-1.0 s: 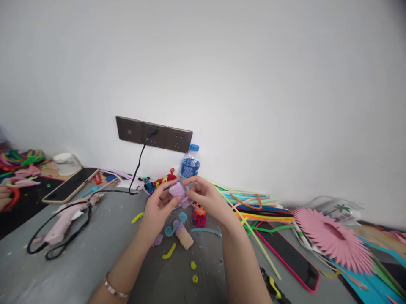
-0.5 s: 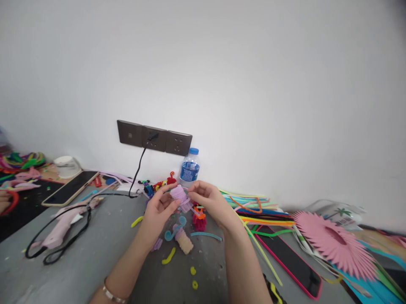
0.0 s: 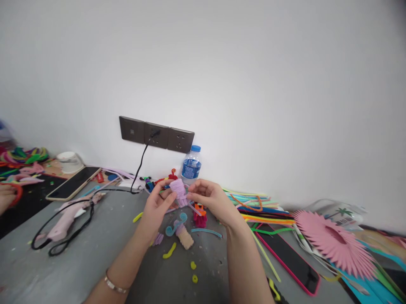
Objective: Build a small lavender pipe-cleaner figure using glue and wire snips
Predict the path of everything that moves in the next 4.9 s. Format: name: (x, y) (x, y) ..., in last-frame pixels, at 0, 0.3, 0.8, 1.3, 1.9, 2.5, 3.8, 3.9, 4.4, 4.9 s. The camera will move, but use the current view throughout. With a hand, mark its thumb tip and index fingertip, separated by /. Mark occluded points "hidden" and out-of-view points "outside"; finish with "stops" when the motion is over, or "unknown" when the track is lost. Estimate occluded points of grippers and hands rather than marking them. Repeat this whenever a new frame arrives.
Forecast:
lavender pipe-cleaner figure: (180, 192) (181, 193) (180, 193) (182, 194) (181, 202) (181, 199) (173, 190) (171, 189) (166, 186) (169, 189)
left hand: (177, 191)/(174, 182) (178, 193)/(174, 184) (181, 197)/(176, 183) (181, 196)/(177, 184) (180, 205)/(179, 190) (180, 201)/(178, 187) (176, 193)/(167, 185) (174, 191)/(165, 184) (170, 188)/(160, 182) (176, 193)/(166, 185)
right hand: (186, 196)/(189, 193) (185, 196)/(189, 194) (185, 198)/(188, 197) (193, 192)/(188, 191) (190, 197)/(192, 198) (192, 196)/(195, 198) (175, 196)/(179, 197) (171, 202)/(172, 199) (172, 214)/(177, 204) (193, 211)/(185, 230)

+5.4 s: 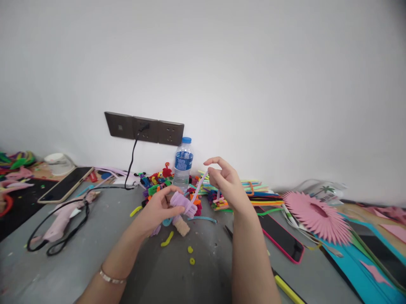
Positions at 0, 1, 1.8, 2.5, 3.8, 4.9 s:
lavender pipe-cleaner figure: (183, 203) (154, 181) (172, 191) (153, 183) (152, 181) (173, 193)
left hand: (186, 208)/(181, 195) (160, 182)/(149, 178) (176, 194)/(171, 186) (159, 181)/(151, 179) (157, 180)/(154, 177) (178, 194)/(177, 188)
right hand: (208, 167)/(204, 166) (171, 198)/(174, 204) (181, 181)/(184, 187) (166, 191)/(165, 202) (168, 187)/(160, 188) (182, 181)/(185, 184)

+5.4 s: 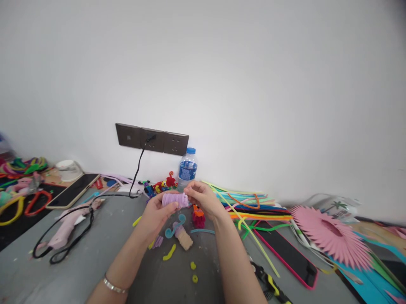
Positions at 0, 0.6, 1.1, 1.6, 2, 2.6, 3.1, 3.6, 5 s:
lavender pipe-cleaner figure: (175, 200) (162, 191) (163, 191) (165, 192) (166, 193) (167, 193) (168, 195) (167, 192) (167, 192)
left hand: (178, 202)/(177, 194) (167, 190)/(162, 185) (167, 190)/(163, 185) (168, 191)/(170, 187) (170, 192)/(169, 188) (170, 193)/(169, 187) (174, 195)/(169, 187) (175, 196)/(168, 187) (176, 197)/(172, 188)
right hand: (183, 189)/(188, 192) (174, 192)/(173, 195) (176, 196)/(173, 197) (175, 195)/(178, 192) (175, 194)/(173, 188) (176, 199)/(175, 185) (174, 197)/(175, 192) (174, 194)/(177, 191) (178, 189)/(177, 193)

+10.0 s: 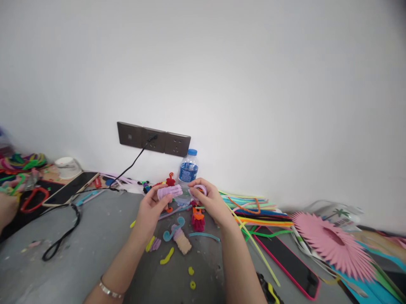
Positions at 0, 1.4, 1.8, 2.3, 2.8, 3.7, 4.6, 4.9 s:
lavender pipe-cleaner figure: (169, 193) (170, 192) (175, 194) (175, 195) (173, 195) (176, 199) stops
left hand: (172, 193)/(167, 186) (171, 193)/(168, 182) (176, 199)/(172, 182) (174, 197)/(170, 183) (173, 195)/(171, 184) (176, 197)/(172, 189) (181, 206)/(175, 190) (179, 201)/(177, 186)
right hand: (190, 188)/(190, 188) (201, 192)/(200, 192) (190, 185)/(190, 189) (191, 187)/(190, 183) (191, 189)/(191, 182) (186, 191)/(189, 185) stops

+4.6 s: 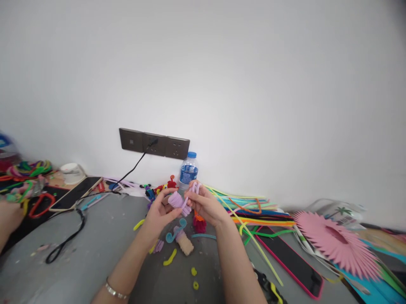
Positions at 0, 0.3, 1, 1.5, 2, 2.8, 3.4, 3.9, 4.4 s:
lavender pipe-cleaner figure: (179, 203) (178, 203) (177, 201) (177, 202) (177, 202) (160, 190) (161, 191) (187, 213) (208, 245)
left hand: (182, 207)/(176, 192) (180, 203)/(178, 189) (180, 204)/(176, 188) (180, 207)/(176, 189) (178, 207)/(174, 189) (162, 192)/(151, 187) (166, 193)/(154, 186) (193, 223)/(187, 199) (212, 264)/(209, 224)
right hand: (187, 193)/(190, 187) (187, 191)/(191, 187) (188, 192)/(191, 186) (186, 192)/(190, 187) (185, 193)/(188, 194) (167, 201)/(171, 204) (176, 208)/(179, 213) (195, 249)/(195, 234) (218, 265)/(221, 254)

